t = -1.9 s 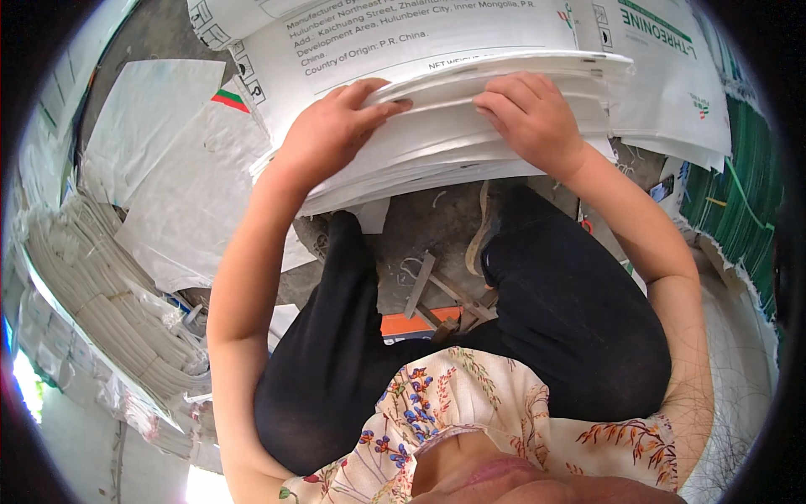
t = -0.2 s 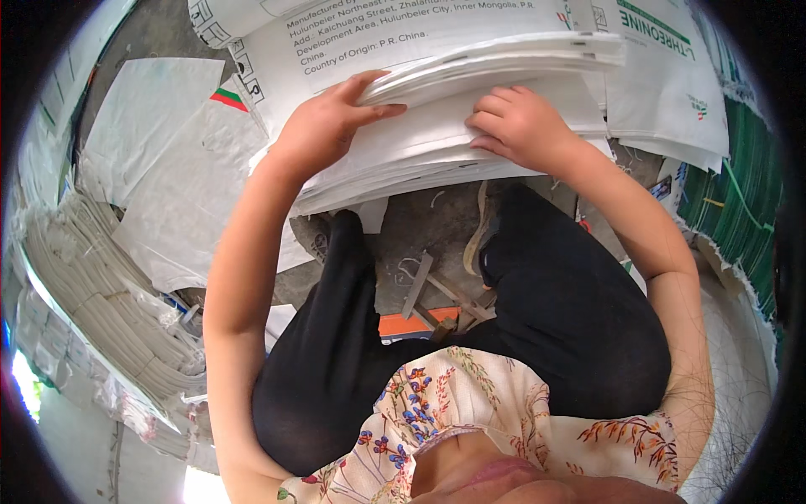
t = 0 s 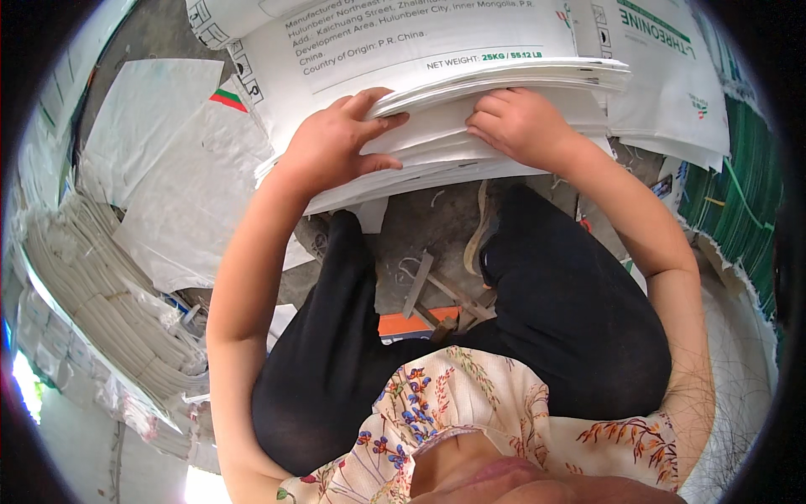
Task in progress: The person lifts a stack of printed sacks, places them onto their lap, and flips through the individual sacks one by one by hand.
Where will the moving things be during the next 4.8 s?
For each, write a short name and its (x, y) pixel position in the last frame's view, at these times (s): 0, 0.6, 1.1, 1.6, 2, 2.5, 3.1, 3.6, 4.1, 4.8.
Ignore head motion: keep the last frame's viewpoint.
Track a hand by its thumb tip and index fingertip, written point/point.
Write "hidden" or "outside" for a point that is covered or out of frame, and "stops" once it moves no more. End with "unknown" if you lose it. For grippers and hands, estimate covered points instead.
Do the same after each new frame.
stack of white printed sacks: (422, 69) (421, 71) (413, 43) (444, 44) (437, 44) (420, 47) (431, 54) stops
left hand: (374, 136)/(409, 119) (349, 104)/(393, 95) (301, 45)/(386, 25) outside outside (419, 112)/(430, 81) (429, 104)/(447, 90) (414, 95)/(448, 70) (434, 125)/(452, 90) (419, 107)/(444, 83)
right hand: (478, 135)/(477, 125) (477, 132)/(479, 118) (488, 144)/(484, 136) (499, 152)/(486, 137) (506, 148)/(504, 141) (503, 131)/(501, 107) (526, 149)/(520, 138) (522, 150)/(519, 141) (521, 145)/(522, 137) (519, 144)/(515, 130)

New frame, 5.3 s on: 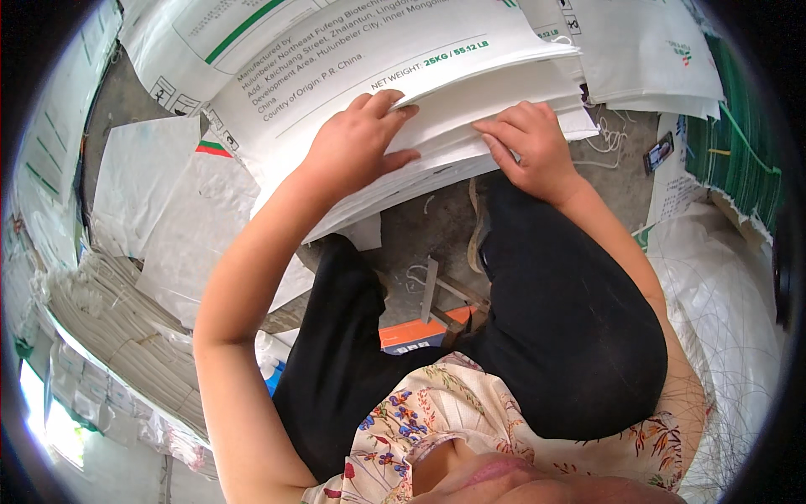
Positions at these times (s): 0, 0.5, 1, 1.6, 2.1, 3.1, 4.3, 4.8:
stack of white printed sacks: (380, 69) (381, 69) (386, 74) (388, 74) (383, 72) (390, 75) (396, 68) (412, 68)
left hand: (404, 143)/(414, 109) (396, 136)/(410, 96) (356, 92)/(387, 69) (355, 97)/(387, 66) (389, 133)/(413, 106) (374, 121)/(417, 96) (325, 55)/outside outside
right hand: (490, 140)/(483, 129) (491, 145)/(487, 137) (491, 148)/(486, 139) (493, 145)/(485, 135) (490, 139)/(482, 129) (491, 146)/(486, 137) (500, 103)/(476, 91) (486, 122)/(471, 109)

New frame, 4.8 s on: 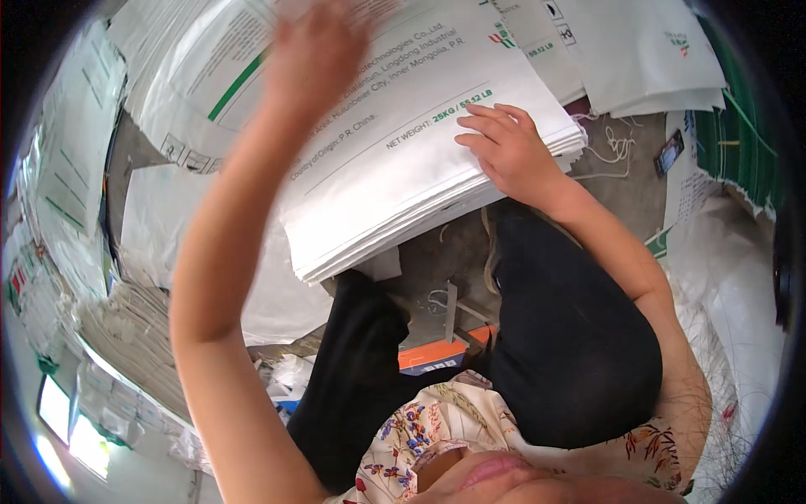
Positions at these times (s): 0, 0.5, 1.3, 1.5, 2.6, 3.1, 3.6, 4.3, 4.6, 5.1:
stack of white printed sacks: (397, 107) (371, 113) (370, 123) (364, 126) (372, 123) stops
left hand: (312, 30)/outside (273, 39)/outside (391, 194)/(391, 170) (372, 172)/(380, 150) (390, 185)/(404, 163) (388, 192)/(404, 167) (376, 183)/(393, 161) (403, 194)/(400, 163) (386, 183)/(390, 163) (392, 192)/(414, 169)
right hand: (478, 151)/(461, 140) (475, 161)/(463, 150) (465, 152)/(466, 144) (479, 160)/(465, 153) (492, 179)/(473, 170) (497, 178)/(476, 168) (495, 177)/(477, 170) (488, 176)/(472, 165) (493, 178)/(476, 170) (492, 176)/(474, 164)

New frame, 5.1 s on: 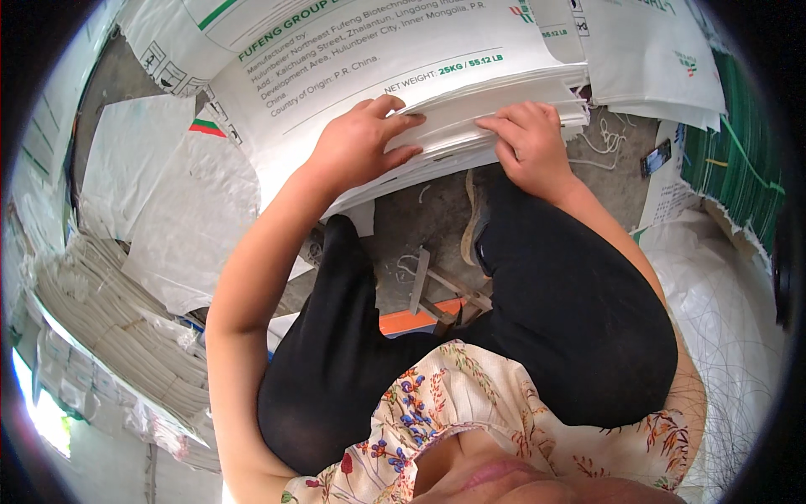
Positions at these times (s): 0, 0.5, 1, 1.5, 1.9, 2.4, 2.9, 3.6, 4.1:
left hand: (395, 138)/(423, 118) (399, 142)/(422, 121) (410, 149)/(419, 115) (368, 117)/(415, 96) (409, 159)/(423, 120) (381, 124)/(417, 110) (404, 147)/(420, 119) (387, 133)/(417, 116) (408, 152)/(415, 115)

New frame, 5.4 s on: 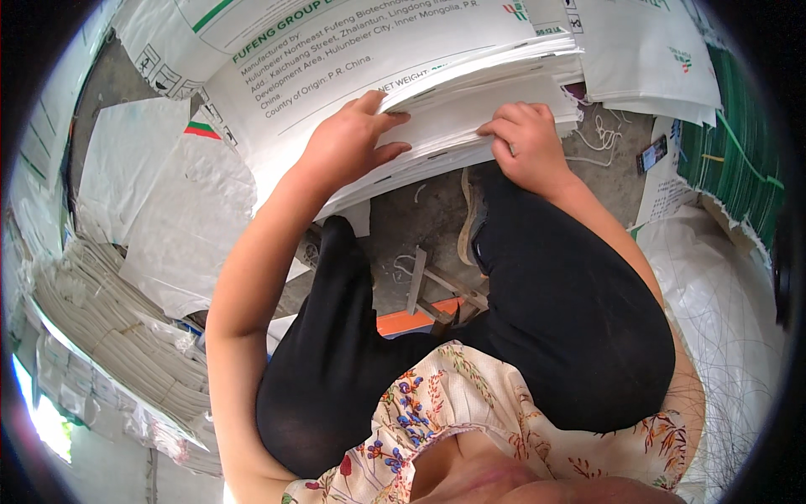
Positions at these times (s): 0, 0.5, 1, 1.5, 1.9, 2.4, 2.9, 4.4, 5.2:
stack of white printed sacks: (388, 67) (386, 67) (386, 68) (388, 67) (388, 68) (388, 68) (386, 69) (382, 53) (401, 49)
left hand: (399, 147)/(404, 118) (403, 150)/(404, 118) (360, 121)/(404, 97) (389, 146)/(415, 114) (360, 130)/(408, 113) (395, 158)/(412, 117) (399, 158)/(411, 117) (364, 125)/(380, 63) (302, 8)/outside
right hand: (497, 137)/(488, 136) (495, 136)/(484, 130) (501, 140)/(489, 135) (498, 137)/(482, 124) (502, 144)/(488, 137) (499, 144)/(484, 135) (494, 134)/(478, 121) (492, 118)/(475, 106) (470, 136)/(458, 123)

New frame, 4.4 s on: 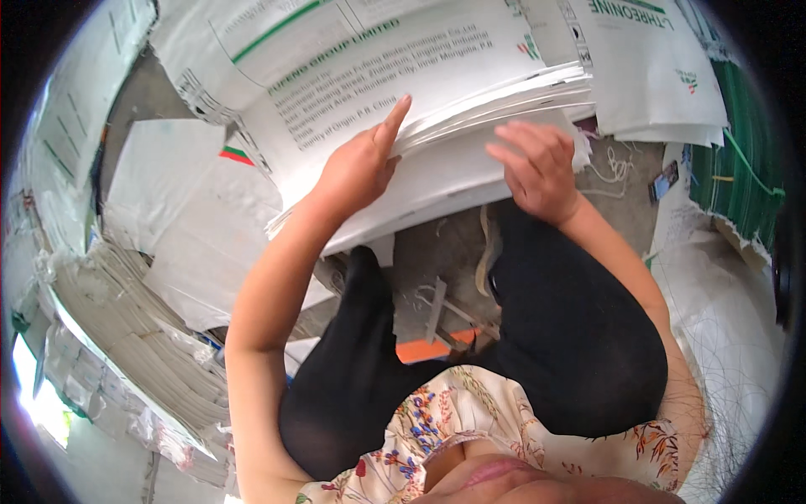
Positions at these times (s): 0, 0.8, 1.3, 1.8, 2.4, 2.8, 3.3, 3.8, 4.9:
stack of white printed sacks: (409, 94) (426, 89) (414, 90) (410, 106) (383, 122) (362, 136) (347, 139) stops
left hand: (393, 162)/(407, 104) (334, 44)/(377, 23) outside (270, 36)/outside (278, 227)/(299, 222) (313, 214)/(348, 185) (338, 221)/(338, 188) (336, 226)/(337, 191) (315, 219)/(321, 181)
right hand: (509, 158)/(492, 147) (490, 173)/(478, 162) (487, 175)/(476, 165) (487, 163)/(476, 151) (427, 203)/(402, 177) (395, 212)/(358, 184) (356, 205)/(335, 187) (365, 198)/(345, 193) (365, 145)/(325, 137)

